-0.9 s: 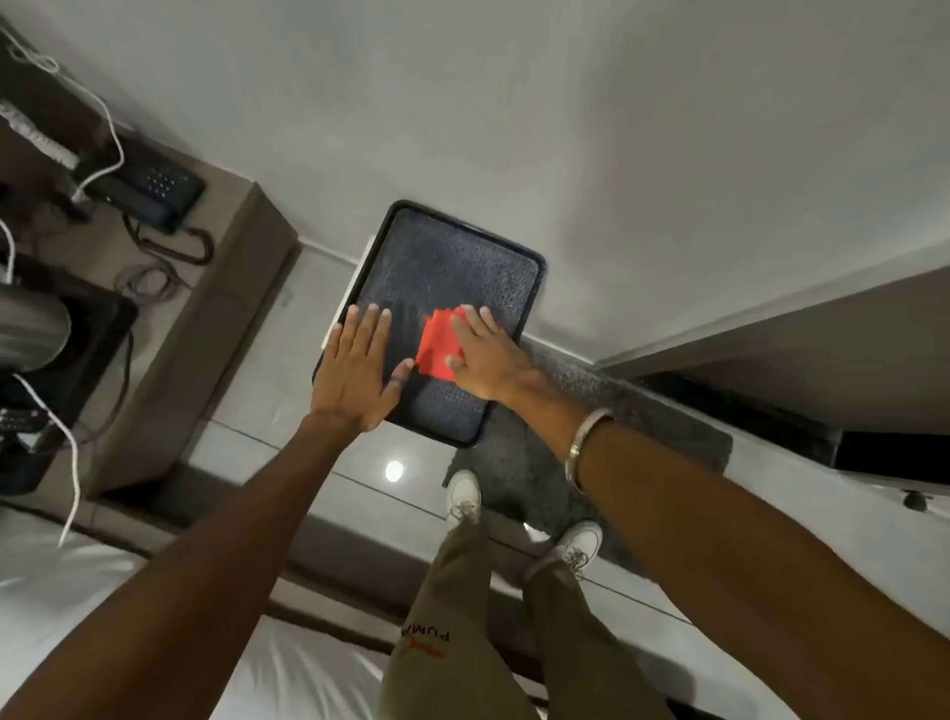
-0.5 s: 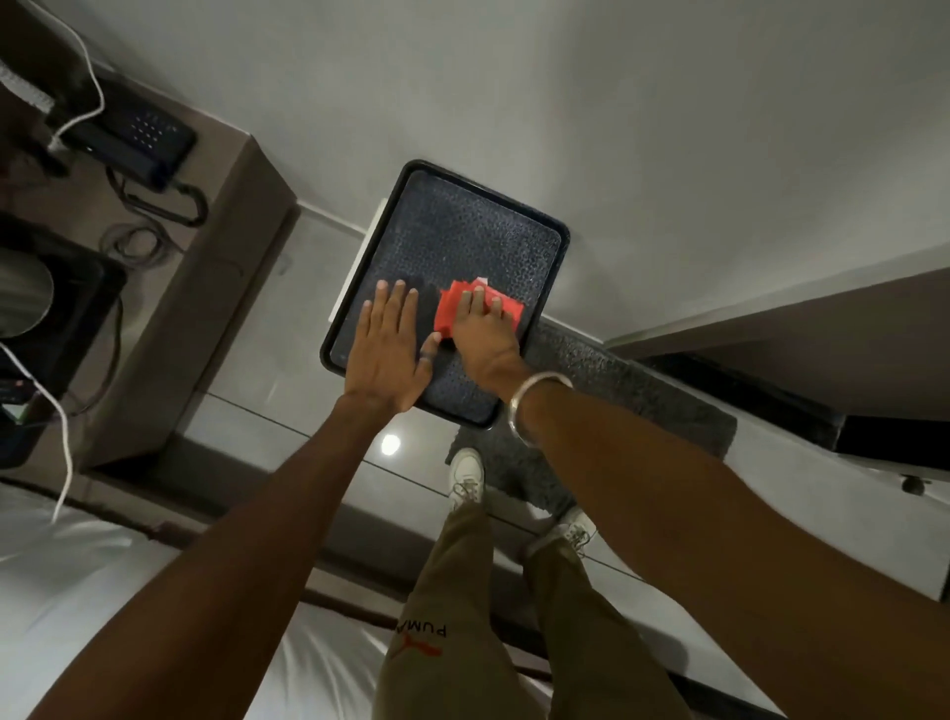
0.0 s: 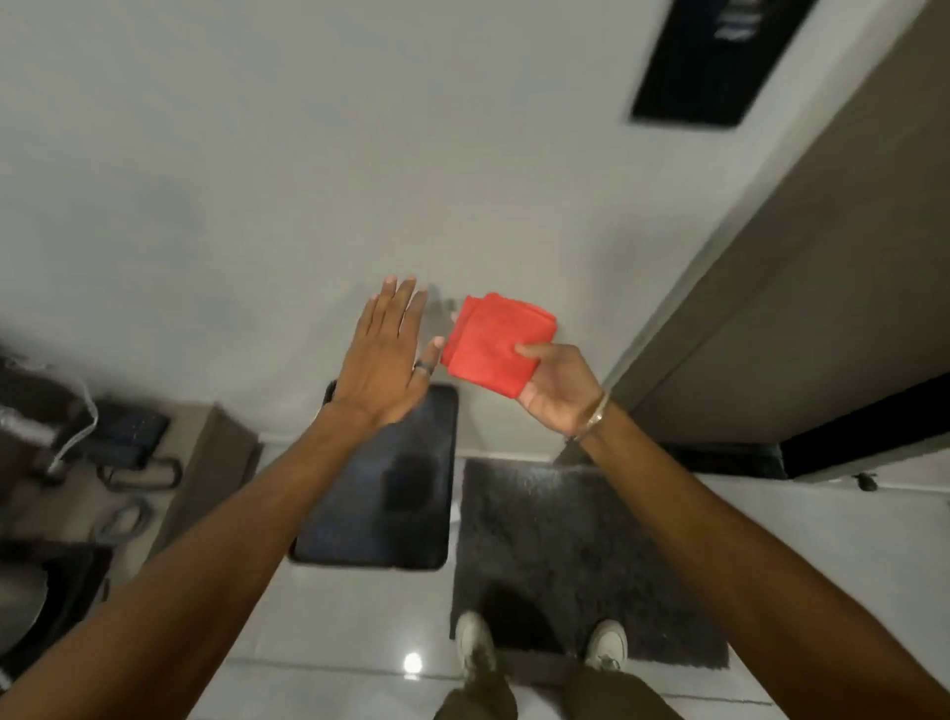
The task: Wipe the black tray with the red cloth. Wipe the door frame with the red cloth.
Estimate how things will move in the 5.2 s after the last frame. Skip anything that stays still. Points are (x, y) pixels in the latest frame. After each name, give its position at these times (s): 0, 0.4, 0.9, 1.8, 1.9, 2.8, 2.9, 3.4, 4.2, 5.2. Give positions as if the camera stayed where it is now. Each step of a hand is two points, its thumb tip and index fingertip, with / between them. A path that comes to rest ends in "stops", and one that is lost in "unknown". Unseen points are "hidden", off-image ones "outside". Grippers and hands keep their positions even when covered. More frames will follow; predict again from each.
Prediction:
red cloth: (499, 344) outside outside outside outside (821, 203) (774, 252) outside hidden hidden
left hand: (448, 328)/(430, 279) (852, 13)/outside outside outside outside outside outside outside unknown
right hand: (524, 346)/(501, 317) outside (882, 85)/outside outside outside (733, 246)/(826, 180) (708, 281)/(782, 223) outside unknown

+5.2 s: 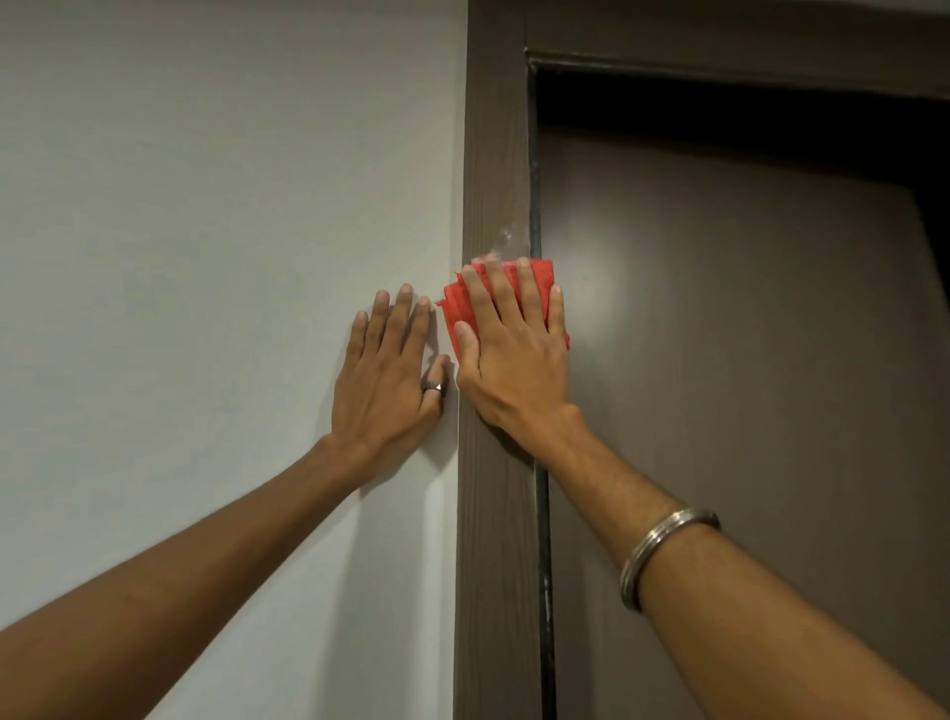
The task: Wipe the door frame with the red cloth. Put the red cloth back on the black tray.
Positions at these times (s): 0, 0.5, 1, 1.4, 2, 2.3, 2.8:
red cloth: (503, 307) (502, 168) (501, 136) (514, 266) outside outside hidden
left hand: (441, 356)/(415, 290) (430, 308)/(411, 247) (425, 308)/(409, 250) (414, 363)/(394, 304) (464, 700)/(447, 610) outside unknown
right hand: (463, 319)/(478, 257) (463, 175)/(479, 130) (465, 154)/(489, 113) (497, 290)/(529, 251) outside/(559, 666) outside unknown

